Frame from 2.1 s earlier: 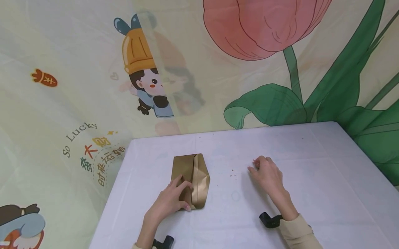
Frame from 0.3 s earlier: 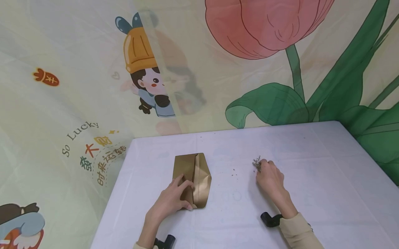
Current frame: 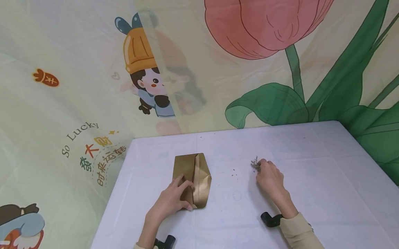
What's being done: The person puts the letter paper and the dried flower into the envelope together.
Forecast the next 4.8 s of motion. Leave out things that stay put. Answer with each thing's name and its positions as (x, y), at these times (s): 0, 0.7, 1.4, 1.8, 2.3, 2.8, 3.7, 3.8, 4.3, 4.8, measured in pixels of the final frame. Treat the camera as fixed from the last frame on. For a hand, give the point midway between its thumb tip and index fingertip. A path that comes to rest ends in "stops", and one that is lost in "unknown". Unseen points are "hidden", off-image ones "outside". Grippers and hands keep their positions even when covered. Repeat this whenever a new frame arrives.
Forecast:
dried flower sprig: (256, 166) (255, 167) (254, 167) (252, 167) (249, 168) (249, 170) (249, 168) (249, 167) (247, 167) (244, 167)
right hand: (260, 170) (258, 171) (257, 171) (256, 171) (253, 172) (253, 174) (253, 172) (252, 172) (250, 171) (247, 171)

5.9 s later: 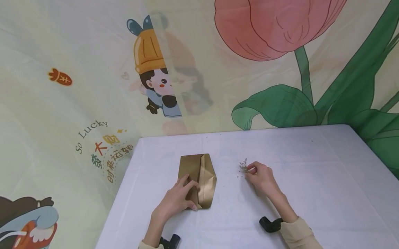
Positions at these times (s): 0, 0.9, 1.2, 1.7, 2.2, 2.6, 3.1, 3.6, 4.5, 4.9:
dried flower sprig: (245, 169) (238, 173) (236, 173) (233, 172) (231, 173) (228, 174) (227, 175) (225, 176) (221, 176) (219, 176)
right hand: (246, 173) (238, 176) (236, 176) (233, 176) (230, 177) (228, 178) (226, 178) (225, 180) (220, 180) (218, 180)

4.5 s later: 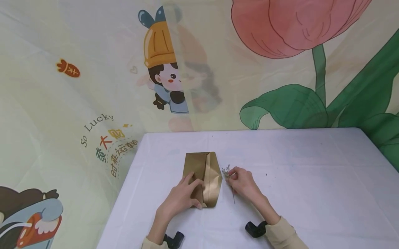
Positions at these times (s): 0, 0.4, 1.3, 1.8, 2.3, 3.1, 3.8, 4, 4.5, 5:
dried flower sprig: (228, 176) (225, 176) (223, 176) (220, 176) (218, 176) (214, 175) (211, 174) (209, 173) stops
right hand: (226, 180) (224, 180) (222, 180) (219, 180) (217, 180) (213, 179) (211, 178) (209, 177) stops

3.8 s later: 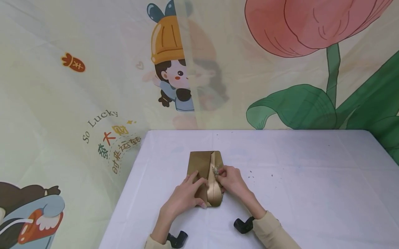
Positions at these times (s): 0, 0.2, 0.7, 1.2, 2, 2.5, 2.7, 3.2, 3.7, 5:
dried flower sprig: (216, 174) (215, 173) (214, 173) (212, 173) (210, 176) (209, 178) (209, 179) hidden hidden hidden
right hand: (216, 177) (214, 177) (213, 177) (212, 175) (208, 175) (208, 175) (208, 174) (207, 175) (206, 177) (211, 175)

